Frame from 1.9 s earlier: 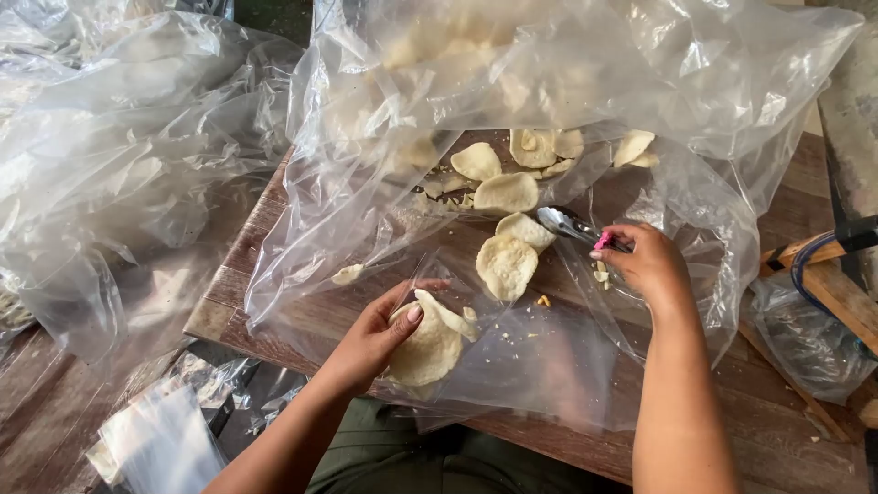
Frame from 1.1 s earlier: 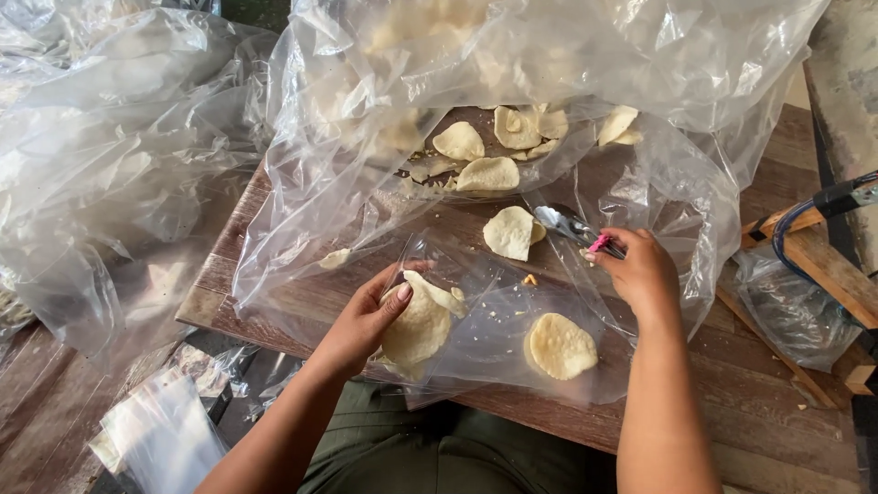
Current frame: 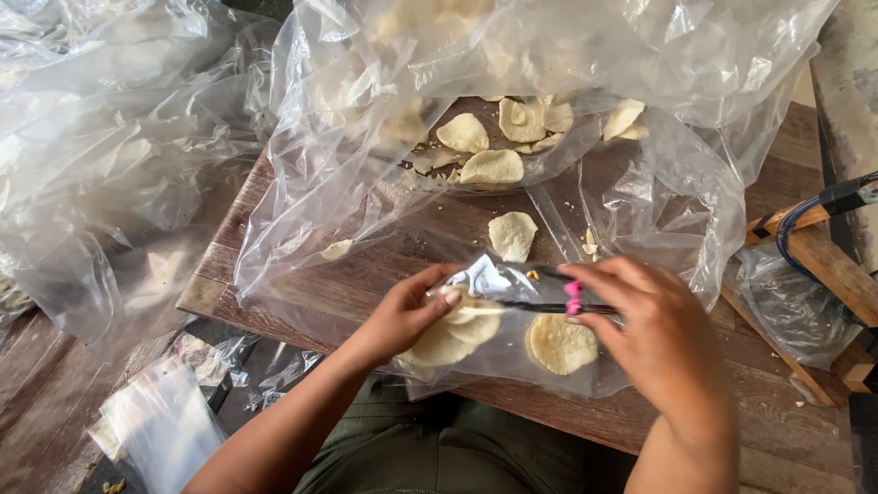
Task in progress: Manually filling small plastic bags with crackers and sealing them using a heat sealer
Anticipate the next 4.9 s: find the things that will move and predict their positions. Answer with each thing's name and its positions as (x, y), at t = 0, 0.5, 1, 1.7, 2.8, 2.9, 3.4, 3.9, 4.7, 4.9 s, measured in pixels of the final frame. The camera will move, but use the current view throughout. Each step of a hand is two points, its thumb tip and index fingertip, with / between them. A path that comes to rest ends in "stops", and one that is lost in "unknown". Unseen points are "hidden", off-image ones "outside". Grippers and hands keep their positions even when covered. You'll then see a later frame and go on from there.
metal tongs with pink band: (549, 292) (586, 363) (598, 297) (610, 275) stops
small clear bag of crackers: (450, 329) (405, 282) (408, 287) (535, 325) (795, 364) (806, 365) outside outside (759, 342) (751, 360)
small cracker: (473, 312) (389, 256) (388, 259) hidden hidden hidden hidden hidden hidden hidden
left hand: (459, 295)/(473, 276) (380, 245)/(407, 233) (375, 248)/(404, 237) (515, 306)/(532, 274) (811, 312)/(837, 305) (834, 316)/(875, 303) outside outside (771, 298)/(771, 291) (740, 295)/(740, 291)
right hand: (583, 309)/(570, 268) (594, 406)/(599, 346) (587, 326)/(630, 285) (579, 307)/(578, 295) outside outside outside outside outside/(875, 383) (782, 406)/(834, 374)

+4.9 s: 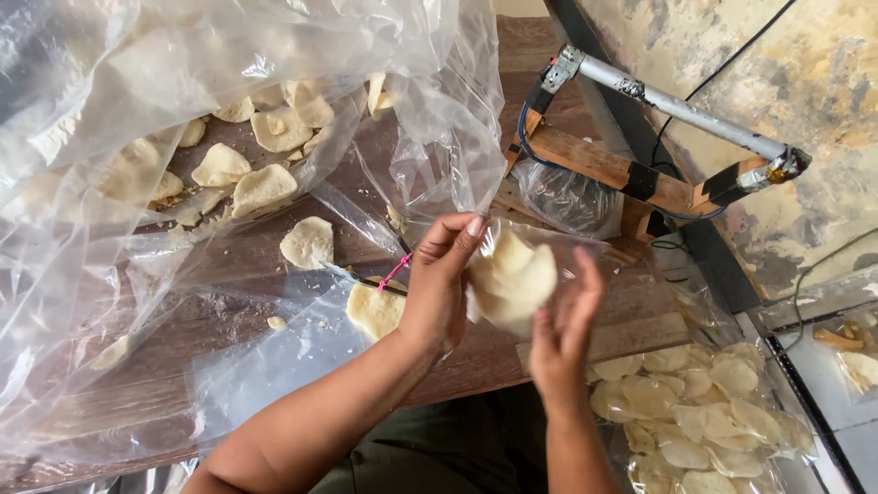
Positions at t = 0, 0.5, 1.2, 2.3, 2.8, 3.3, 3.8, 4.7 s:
small clear bag of crackers: (514, 276) (517, 336) hidden hidden hidden hidden hidden hidden
left hand: (482, 223)/(486, 218) (522, 331)/(510, 308) (338, 372)/(347, 355) (39, 468)/(14, 458) outside outside outside outside
right hand: (542, 307)/(580, 253) (526, 366)/(540, 329) (649, 363)/(653, 343) (368, 364)/(361, 343) unknown

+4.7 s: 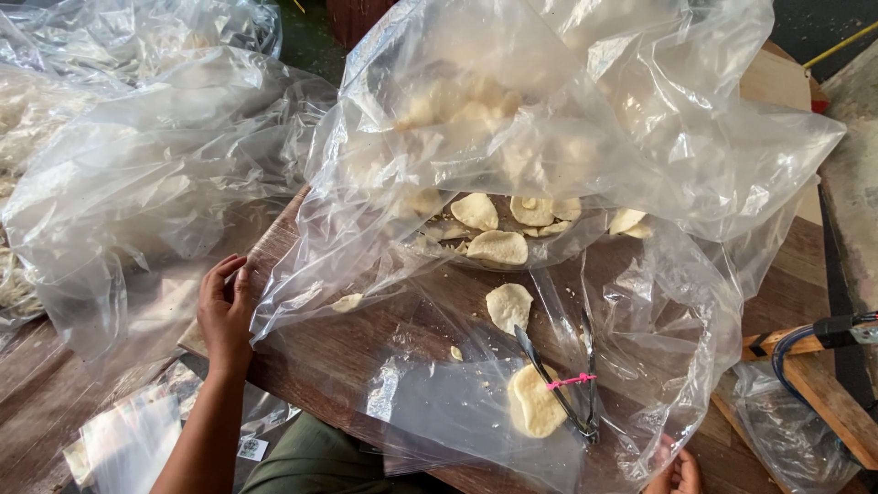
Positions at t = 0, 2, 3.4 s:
large clear sack of crackers: (535, 172) (535, 172) (554, 128)
left hand: (248, 272)/(245, 263) (258, 271)/(257, 263) (393, 209)/(367, 157)
right hand: (662, 450)/(665, 441) (669, 458)/(665, 451) (620, 277)/(632, 245)

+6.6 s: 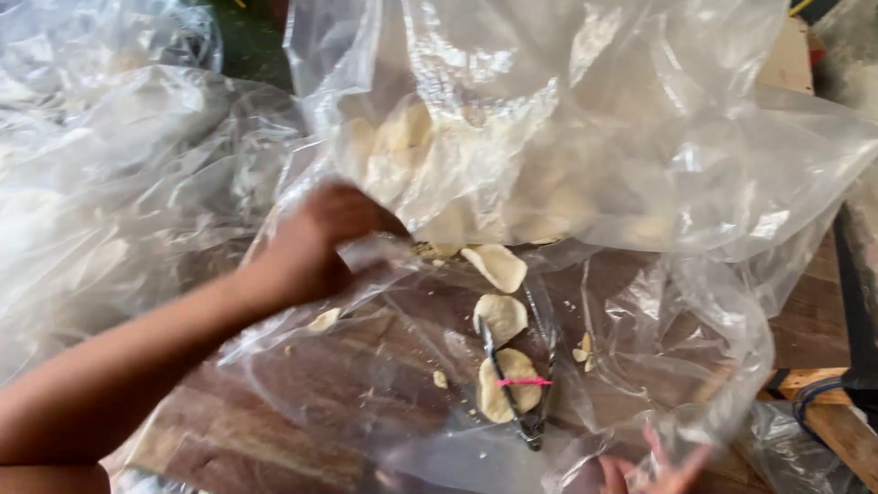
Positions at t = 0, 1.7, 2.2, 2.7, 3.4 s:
large clear sack of crackers: (535, 185) (524, 168) stops
stack of small clear bags: (460, 467) (460, 467) (460, 467) (483, 468) (478, 468)

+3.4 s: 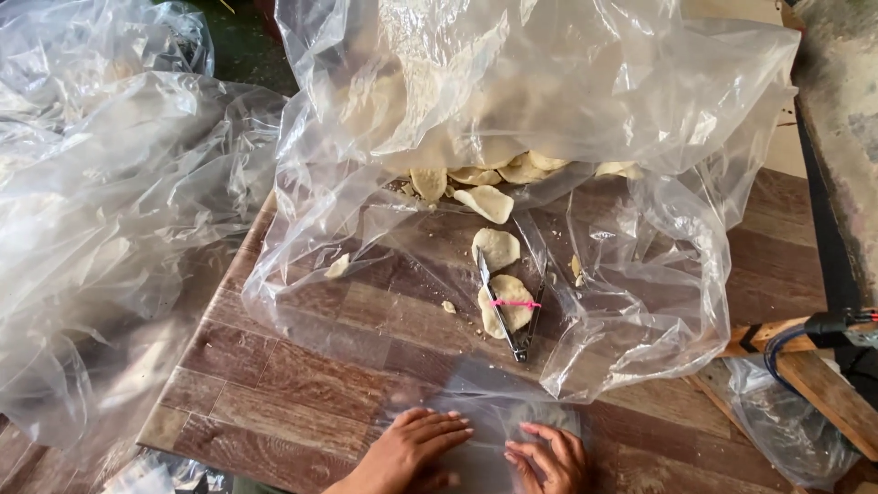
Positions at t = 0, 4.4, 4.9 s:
left hand: (463, 479)/(472, 431) (432, 405)/(439, 406) (421, 412)/(430, 415)

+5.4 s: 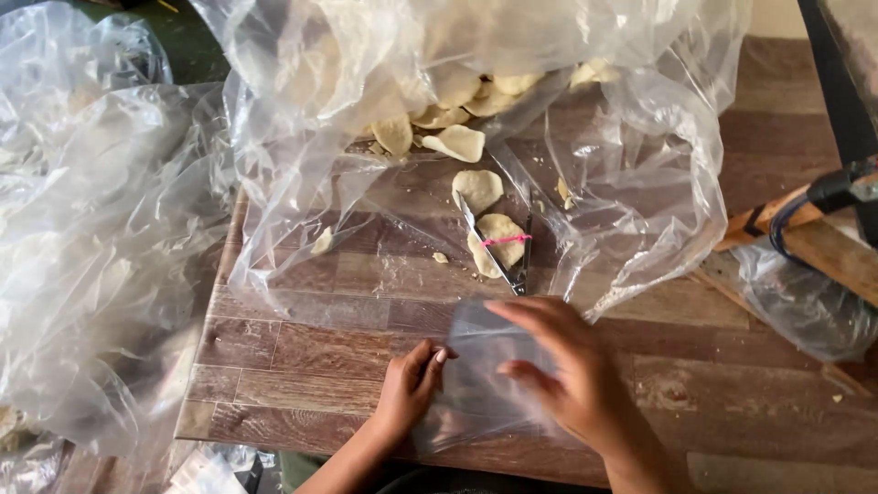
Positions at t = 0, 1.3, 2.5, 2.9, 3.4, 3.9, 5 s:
metal tongs with pink band: (502, 242) (502, 242) (530, 290) (535, 292) (513, 297) (480, 310) (499, 254)
large round cracker: (497, 246) (497, 246) (497, 246) (497, 246) (437, 256) (398, 266) (371, 261)
pale curved cracker: (477, 191) (477, 191) (477, 191) (477, 191) (477, 191) (477, 191) (431, 248)
stack of small clear bags: (487, 391) (466, 390) stops
small clear plastic bag: (487, 343) (391, 294) (374, 249) (368, 257) (366, 251) (380, 258) (375, 260)
left hand: (445, 355)/(454, 358) (381, 313)/(387, 297) (399, 268)/(396, 243) (398, 263)/(389, 238) (390, 257)/(385, 237) (392, 253)/(387, 225) (373, 256)/(371, 230)
right hand: (511, 371)/(506, 320) (489, 265)/(528, 213) (542, 326)/(549, 299) (543, 328)/(542, 303) (531, 328)/(525, 303) (509, 344)/(507, 306) (514, 287)/(522, 259)

